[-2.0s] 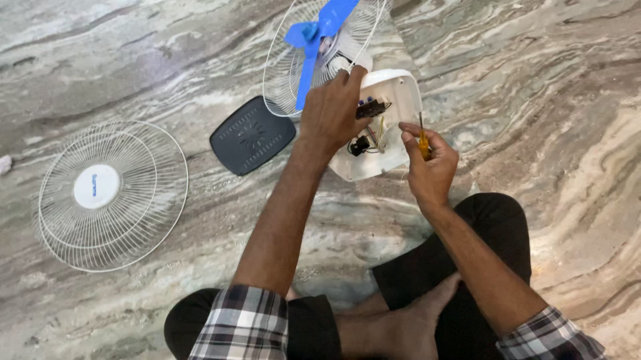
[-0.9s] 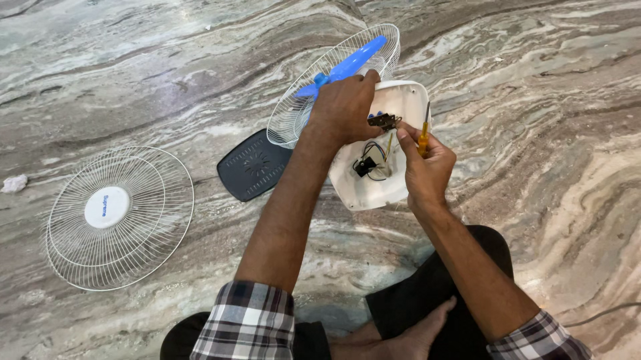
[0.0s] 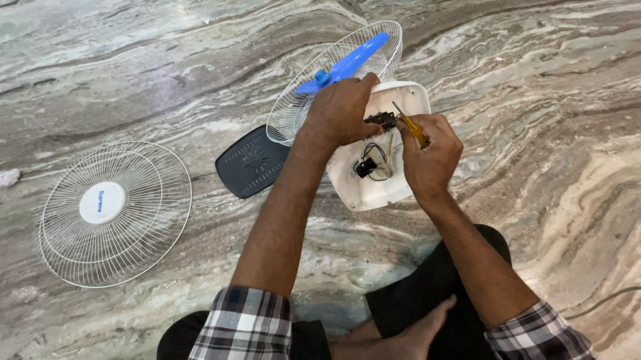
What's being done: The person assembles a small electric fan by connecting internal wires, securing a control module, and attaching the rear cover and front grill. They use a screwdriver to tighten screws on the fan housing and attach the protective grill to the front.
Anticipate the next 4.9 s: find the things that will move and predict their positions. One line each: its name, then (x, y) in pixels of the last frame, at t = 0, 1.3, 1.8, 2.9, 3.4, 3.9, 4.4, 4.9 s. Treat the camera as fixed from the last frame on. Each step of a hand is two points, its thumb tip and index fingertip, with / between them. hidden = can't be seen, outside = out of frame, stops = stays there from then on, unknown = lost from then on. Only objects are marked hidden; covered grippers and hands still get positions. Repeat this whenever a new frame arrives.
white table fan with blue blades: (375, 116) (374, 113) (377, 113) (383, 109) stops
yellow screwdriver: (413, 127) (407, 135) (422, 126) (420, 141) (422, 136) (418, 129) stops
left hand: (379, 134)/(372, 86) (383, 135)/(373, 89) (382, 133)/(372, 89) (391, 127)/(375, 85) stops
right hand: (400, 122)/(406, 118) (403, 124)/(405, 116) (401, 127)/(411, 117) (415, 142)/(425, 134) (416, 141)/(427, 133) (415, 137)/(427, 132) (411, 138)/(429, 124) (404, 142)/(432, 124)

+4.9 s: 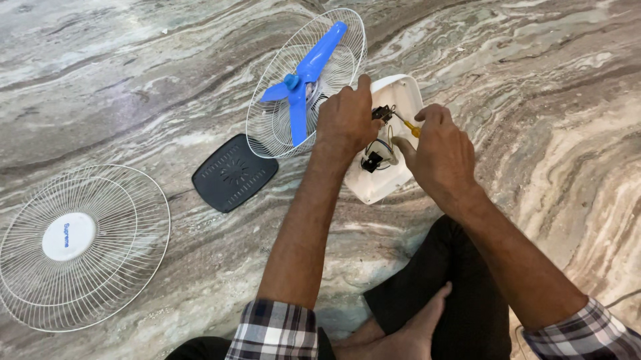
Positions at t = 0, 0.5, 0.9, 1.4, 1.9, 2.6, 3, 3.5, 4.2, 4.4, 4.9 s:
white table fan with blue blades: (375, 108) (376, 108) (367, 112) (371, 117) (372, 118) (374, 118) (372, 117) (375, 120) stops
yellow screwdriver: (411, 126) (406, 123) (408, 126) (413, 129) (411, 132) (413, 132) (417, 134) (415, 134) (413, 137) (416, 141) (415, 136)
left hand: (381, 127)/(364, 90) (382, 127)/(365, 89) (378, 132)/(360, 97) (382, 137)/(366, 100) (381, 137)/(366, 103) (385, 138)/(367, 103) (384, 136)/(365, 103) (384, 141)/(368, 106) (384, 142)/(368, 109) stops
right hand: (398, 141)/(423, 120) (405, 129)/(419, 136) (405, 138)/(418, 131) (416, 130)/(420, 133) (408, 139)/(423, 138) (411, 140)/(422, 136) (416, 141)/(420, 129) (418, 135)/(419, 139) (408, 140)/(410, 143) (413, 151)/(421, 129) (417, 139)/(414, 140)

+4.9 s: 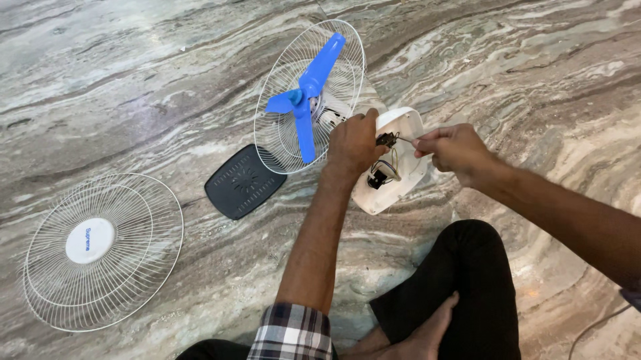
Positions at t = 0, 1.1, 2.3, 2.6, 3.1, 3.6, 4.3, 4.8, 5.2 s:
white table fan with blue blades: (379, 131) (374, 126) (373, 126) (376, 131) (378, 134) (355, 125) (349, 122) (348, 115) (348, 116)
yellow screwdriver: (417, 144) (415, 143) (412, 136) (407, 140) (415, 150) (363, 232) (321, 257) (312, 274) (322, 276)
left hand: (387, 153)/(373, 121) (386, 147)/(369, 114) (385, 146)/(367, 118) (386, 150)/(372, 118) (385, 153)/(373, 125) (371, 141)/(352, 113) (361, 139)/(347, 117) (361, 132)/(343, 112) (363, 127)/(342, 120)
right hand: (418, 147)/(416, 148) (414, 140)/(416, 145) (428, 145)/(423, 134) (413, 152)/(425, 146) (410, 153)/(420, 149) (354, 249)/(365, 238) (329, 261)/(331, 258) (329, 277)/(321, 267) (335, 274)/(330, 266)

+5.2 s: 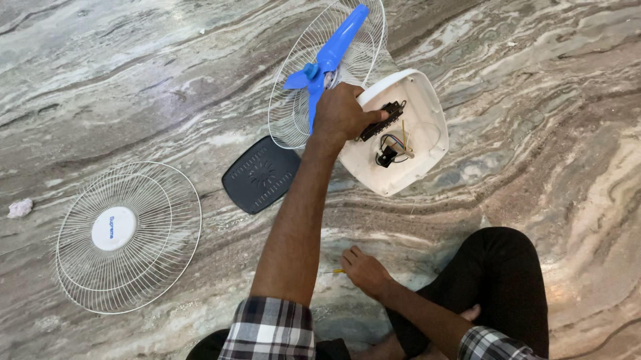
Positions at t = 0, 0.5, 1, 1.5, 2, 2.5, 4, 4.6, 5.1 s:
white table fan with blue blades: (372, 106) (370, 109) (370, 111) (357, 123) (359, 104) (357, 103) (359, 110) (356, 113) (356, 118)
yellow screwdriver: (339, 271) (348, 254) (492, 124) (446, 98) (461, 89) (465, 87) (461, 99) (459, 105) (455, 109)
left hand: (388, 119)/(365, 110) (389, 113)/(364, 109) (386, 111)/(363, 108) (352, 121)/(299, 117) (355, 137)/(341, 132) (349, 126)/(333, 120) (348, 132)/(333, 131) (341, 129)/(332, 131) (351, 145)/(332, 119)
right hand: (353, 270)/(348, 261) (358, 264)/(356, 259) (454, 146)/(458, 130) (412, 131)/(440, 122) (423, 117)/(446, 110) (425, 112)/(455, 106) (421, 130)/(448, 121) (420, 134)/(450, 127) (418, 138)/(446, 130)

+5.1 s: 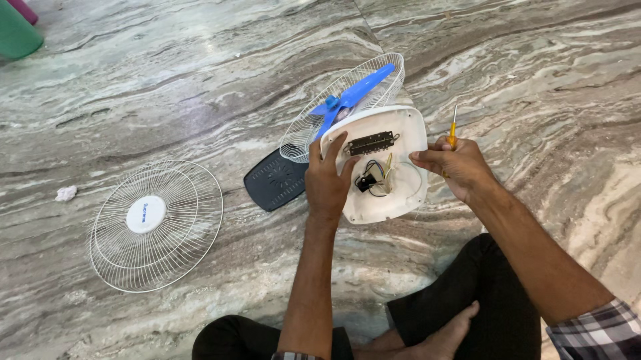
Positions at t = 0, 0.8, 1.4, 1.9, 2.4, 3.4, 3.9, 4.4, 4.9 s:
yellow screwdriver: (453, 132) (456, 129) (456, 129) (458, 128) (457, 128) (417, 138) (393, 145) (389, 140) (387, 142)
left hand: (358, 158)/(343, 134) (359, 155)/(345, 146) (361, 155)/(344, 146) (361, 157)/(345, 138) (364, 158)/(347, 147) (369, 152)/(353, 144) (365, 155)/(352, 145) (362, 155)/(350, 139) (365, 158)/(351, 145)
right hand: (419, 156)/(444, 149) (420, 154)/(448, 148) (419, 154)/(449, 147) (422, 151)/(443, 146) (422, 151)/(449, 147) (374, 148)/(392, 158) (362, 152)/(369, 145) (359, 153)/(376, 152) (362, 152)/(370, 149)

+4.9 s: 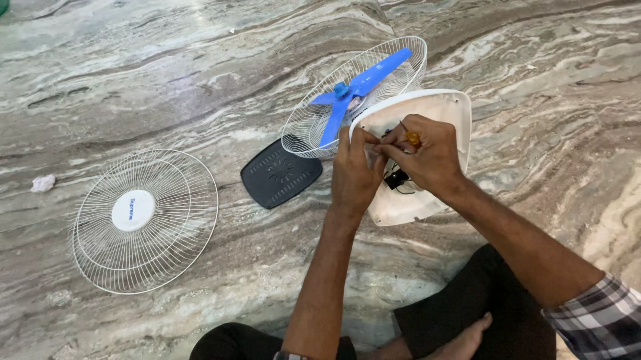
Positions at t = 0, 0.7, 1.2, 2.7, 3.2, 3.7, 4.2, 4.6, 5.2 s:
yellow screwdriver: (412, 136) (407, 119) (419, 148) (419, 156) (404, 144) (406, 139) (403, 143) (406, 140) (412, 138)
left hand: (386, 152)/(372, 138) (386, 150)/(374, 140) (398, 141)/(375, 133) (401, 137)/(380, 129) (398, 140)/(378, 130) (402, 140)/(381, 130) stops
right hand: (383, 146)/(393, 143) (384, 149)/(411, 125) (419, 162)/(420, 144) (412, 162)/(428, 150) (400, 159)/(419, 137) (408, 146)/(422, 143) (414, 149)/(421, 145) (403, 147)/(430, 150) (416, 150)/(435, 143)

